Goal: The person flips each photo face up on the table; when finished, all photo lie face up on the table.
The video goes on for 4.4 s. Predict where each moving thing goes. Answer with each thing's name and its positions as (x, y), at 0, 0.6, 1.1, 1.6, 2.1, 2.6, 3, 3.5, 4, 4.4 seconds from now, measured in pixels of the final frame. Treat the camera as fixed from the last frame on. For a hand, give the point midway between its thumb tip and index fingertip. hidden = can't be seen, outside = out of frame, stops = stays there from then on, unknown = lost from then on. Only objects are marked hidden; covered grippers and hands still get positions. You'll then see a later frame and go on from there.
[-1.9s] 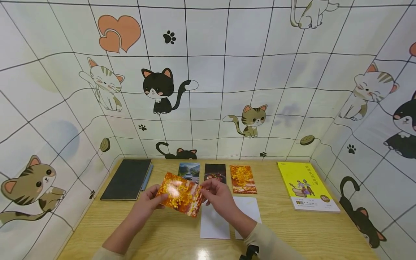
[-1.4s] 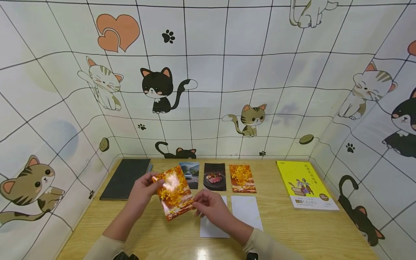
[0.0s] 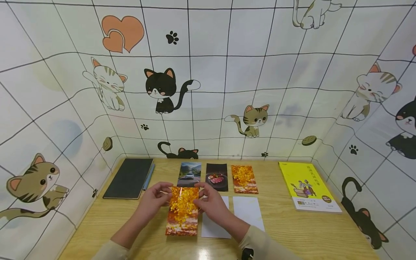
left hand: (175, 190) (176, 195) (175, 198) (178, 197) (179, 198) (179, 198) (179, 198) (181, 195) (204, 211) (214, 219)
right hand: (195, 193) (194, 199) (194, 199) (195, 199) (196, 199) (196, 199) (196, 200) (203, 196) (216, 213) (221, 221)

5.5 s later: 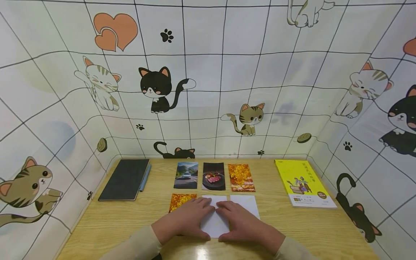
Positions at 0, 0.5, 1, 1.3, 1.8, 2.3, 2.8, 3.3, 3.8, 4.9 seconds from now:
car on mountain road photo: (214, 216) (214, 216) (214, 215) (215, 215) (215, 212) (215, 210) (215, 207) (215, 206) stops
left hand: (216, 224) (217, 225) (216, 227) (215, 230) (215, 229) (215, 226) (214, 223) (214, 217) (215, 212) (217, 193)
right hand: (218, 225) (218, 225) (218, 226) (218, 226) (221, 229) (223, 227) (222, 220) (221, 215) (222, 210) (223, 191)

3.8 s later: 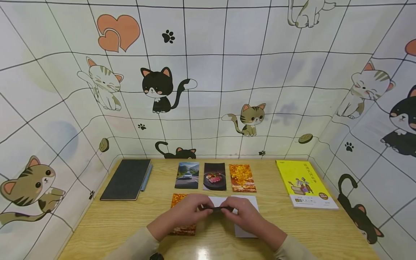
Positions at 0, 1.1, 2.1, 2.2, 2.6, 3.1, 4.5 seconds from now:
car on mountain road photo: (217, 204) (218, 204) (220, 195) (220, 195) (219, 193) (213, 191) (215, 191)
left hand: (215, 212) (217, 192) (210, 207) (209, 207) (208, 195) (203, 184) (202, 187)
right hand: (223, 210) (224, 190) (228, 178) (228, 177) (234, 179) (235, 188) (234, 187)

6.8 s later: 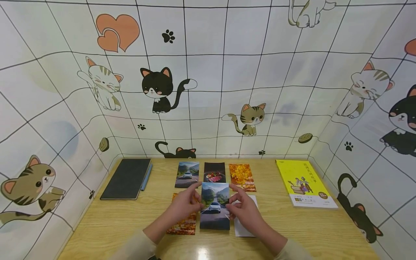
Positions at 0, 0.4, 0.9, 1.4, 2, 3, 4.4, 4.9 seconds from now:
car on mountain road photo: (215, 206) (215, 211) (215, 213) stops
left hand: (206, 195) (205, 199) (206, 201) (206, 202) (206, 206) (206, 210) (248, 221) (248, 222)
right hand: (229, 195) (228, 201) (228, 203) (226, 204) (226, 205) (226, 206) (251, 220) (250, 222)

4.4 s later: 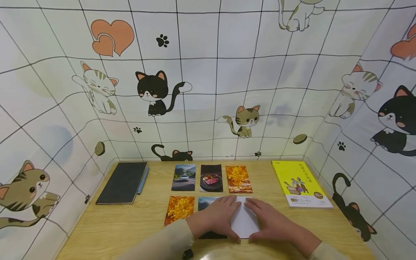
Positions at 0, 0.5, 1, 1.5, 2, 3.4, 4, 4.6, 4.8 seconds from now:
steak dish photo: (244, 217) (244, 218) (244, 218) (244, 218) (245, 216) (244, 211) (244, 207) (245, 202) (245, 200)
left hand: (245, 222) (244, 223) (245, 223) (245, 224) (245, 222) (245, 227) (246, 216) (246, 205) (247, 202)
right hand: (247, 221) (246, 223) (246, 226) (246, 226) (248, 227) (253, 227) (252, 217) (251, 201) (252, 197)

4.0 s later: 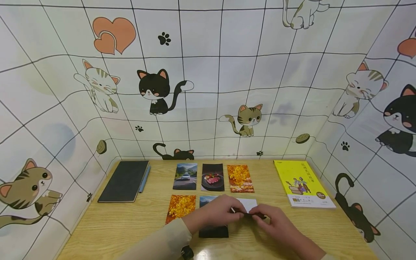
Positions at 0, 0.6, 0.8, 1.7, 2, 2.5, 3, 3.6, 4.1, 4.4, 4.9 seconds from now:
steak dish photo: (246, 207) (246, 202) (247, 200) (250, 209) (251, 208) (248, 207) (249, 211) (249, 216) stops
left hand: (248, 216) (248, 204) (249, 201) (247, 197) (244, 193) (237, 192) (236, 194) (237, 197) stops
right hand: (253, 217) (253, 201) (254, 196) (253, 188) (254, 187) (258, 186) (260, 192) (260, 196) (259, 198) stops

